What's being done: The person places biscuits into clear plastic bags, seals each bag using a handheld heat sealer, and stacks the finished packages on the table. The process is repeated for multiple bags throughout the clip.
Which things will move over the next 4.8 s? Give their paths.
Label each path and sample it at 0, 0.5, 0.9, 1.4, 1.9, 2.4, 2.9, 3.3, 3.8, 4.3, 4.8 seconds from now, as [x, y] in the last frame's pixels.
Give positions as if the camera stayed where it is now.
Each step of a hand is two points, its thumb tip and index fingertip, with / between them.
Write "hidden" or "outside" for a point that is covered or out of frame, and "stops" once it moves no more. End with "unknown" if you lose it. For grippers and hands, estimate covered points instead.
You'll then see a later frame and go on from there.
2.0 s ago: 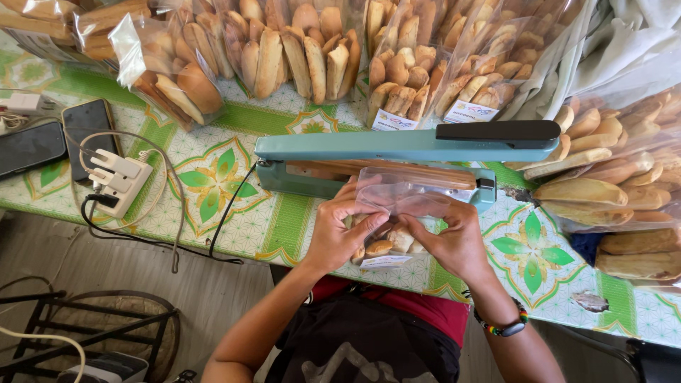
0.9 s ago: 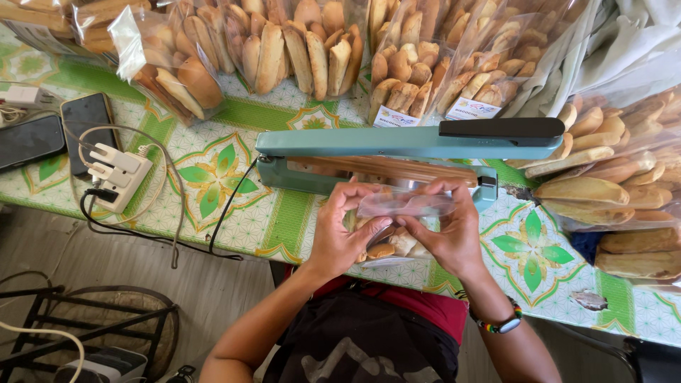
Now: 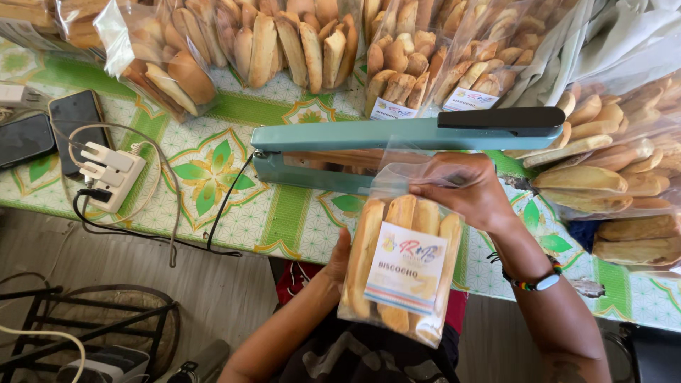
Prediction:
clear bag of biscuits: [402, 261] [418, 224] [417, 220] [415, 221] [416, 221] [416, 213] [417, 215] stops
left hand: [342, 225]/[404, 216] [367, 210]/[421, 211] [364, 208]/[422, 211] [365, 207]/[417, 209] [367, 204]/[419, 206] [364, 200]/[420, 204] stops
right hand: [416, 190]/[418, 186] [419, 171]/[419, 165] [417, 168]/[414, 151] [542, 66]/[513, 82] [402, 139]/[404, 140] [395, 140]/[400, 141] [393, 141]/[407, 146] [392, 142]/[402, 139] [398, 139]/[407, 132] [420, 96]/[432, 91] [444, 85]/[443, 74]

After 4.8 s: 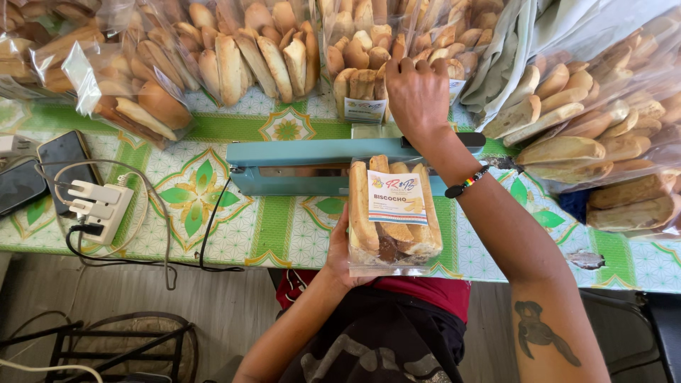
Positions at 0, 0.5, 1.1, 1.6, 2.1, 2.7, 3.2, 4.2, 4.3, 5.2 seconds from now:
clear bag of biscuits: [395, 213] [395, 211] [398, 217] [385, 249] [362, 228] [225, 230] [159, 159] [165, 164] stops
clear bag of biscuits: [221, 60] [221, 60] [221, 60] [221, 60] [221, 60] [221, 60] [221, 60] hidden hidden [407, 220]
left hand: [344, 200]/[396, 194] [345, 199]/[395, 193] [348, 208]/[397, 204] [342, 236]/[370, 227] [355, 228]/[349, 208] [174, 236]/[176, 230] [106, 155]/[101, 154] unknown
right hand: [404, 76]/[402, 65] [404, 80]/[402, 75] [385, 54]/[399, 51] [385, 199]/[381, 183] [373, 226]/[368, 215] [419, 216]/[420, 208] [414, 226]/[417, 219] [377, 245]/[378, 198] [375, 260]/[367, 180] [418, 252]/[400, 215]

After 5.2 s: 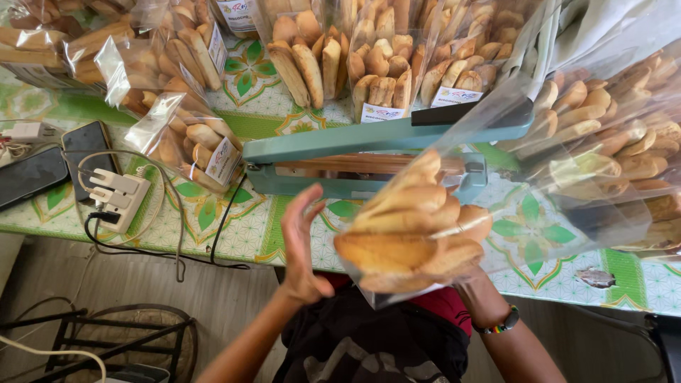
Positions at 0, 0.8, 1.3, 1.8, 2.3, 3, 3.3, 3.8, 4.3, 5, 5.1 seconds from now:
clear bag of biscuits: [417, 229] [393, 228] [398, 236] [403, 233] [398, 232] [392, 238] [388, 237] [389, 223] [388, 229] [375, 226] [379, 229]
left hand: [329, 282]/[319, 190] [309, 220]/[364, 216] [330, 211]/[382, 217] [344, 233]/[373, 232] [330, 238]/[371, 224] [314, 236]/[357, 218] [310, 247]/[348, 215] [311, 273]/[355, 213] [316, 241]/[351, 214] [313, 237]/[332, 206] [327, 242]/[330, 203]
right hand: [425, 261]/[411, 223] [520, 219]/[505, 204] [460, 276]/[422, 217] [425, 225]/[426, 220] [415, 248]/[404, 244] [422, 249]/[401, 230] [431, 230]/[403, 200] [474, 206]/[420, 195] [488, 205]/[428, 203] [429, 291]/[397, 214] [423, 298]/[382, 219]

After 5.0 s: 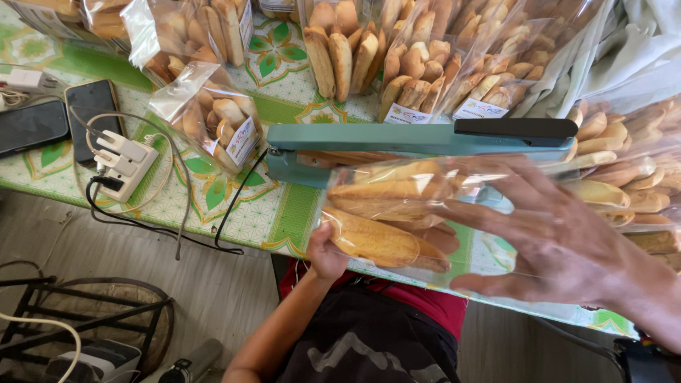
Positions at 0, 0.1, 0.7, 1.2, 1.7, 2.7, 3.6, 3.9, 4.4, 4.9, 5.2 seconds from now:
clear bag of biscuits: [402, 218] [405, 221] [391, 217] [388, 212] [390, 218] [397, 224] [394, 221] [395, 219] [394, 219] [422, 245] [401, 248]
left hand: [327, 225]/[347, 196] [340, 231]/[345, 193] [379, 278]/[342, 182] [373, 214]/[359, 174] [359, 208]/[361, 159] [368, 179]/[368, 185] [392, 216]/[386, 213] [387, 205]/[379, 213] [380, 193]/[386, 198] [399, 235]/[417, 223] [394, 214]/[406, 210]
right hand: [457, 287]/[435, 207] [447, 293]/[417, 211] [452, 243]/[472, 186] [445, 218]/[412, 186] [452, 213]/[424, 170] [426, 180]/[418, 183] [437, 199]/[416, 196] [415, 238]/[415, 218] [433, 212]/[418, 198] [492, 264]/[456, 227] [443, 248]/[437, 235]

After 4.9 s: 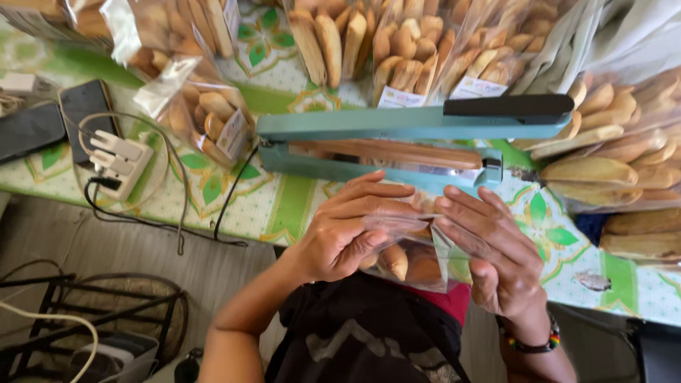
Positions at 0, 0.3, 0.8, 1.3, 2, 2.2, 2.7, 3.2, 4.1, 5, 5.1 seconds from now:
clear bag of biscuits: [406, 243] [391, 245] [410, 216] [413, 211] [413, 216] [412, 216] [413, 217] [409, 225] [407, 240] [412, 219] [410, 219]
left hand: [383, 234]/[402, 221] [380, 213]/[394, 208] [396, 217]/[397, 204] [392, 188]/[393, 187] [404, 205]/[405, 202] [406, 216]/[407, 206] [404, 212]/[386, 194] [400, 216]/[386, 197] [359, 225]/[406, 223] [363, 205]/[422, 206] [361, 205]/[419, 202]
right hand: [475, 259]/[441, 223] [433, 244]/[429, 231] [445, 206]/[438, 200] [439, 202]/[432, 194] [433, 209]/[427, 205] [423, 218]/[423, 206] [427, 217]/[467, 208] [414, 222]/[438, 194] [419, 182]/[420, 174] [445, 139]/[437, 129] [516, 73]/[494, 92]

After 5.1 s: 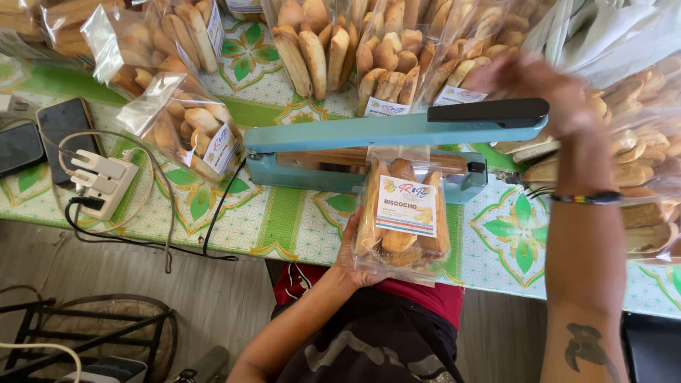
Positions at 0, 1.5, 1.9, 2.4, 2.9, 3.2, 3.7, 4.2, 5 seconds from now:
clear bag of biscuits: [402, 217] [396, 210] [396, 210] [396, 211] [396, 211] [396, 212] [396, 212] [396, 211] [386, 254]
left hand: [352, 205]/[411, 200] [348, 200]/[406, 203] [348, 200]/[407, 203] [347, 200]/[406, 202] [347, 201]/[406, 204] [348, 200]/[407, 203] [347, 201]/[407, 203] [351, 199]/[407, 200] [344, 245]/[376, 226]
right hand: [501, 68]/[480, 87] [393, 133]/[397, 131] [400, 120]/[398, 125] [394, 126]/[400, 124] [394, 126]/[401, 124] [394, 127]/[399, 123] [394, 128]/[401, 123] [396, 129]/[399, 125] [403, 202]/[398, 188]

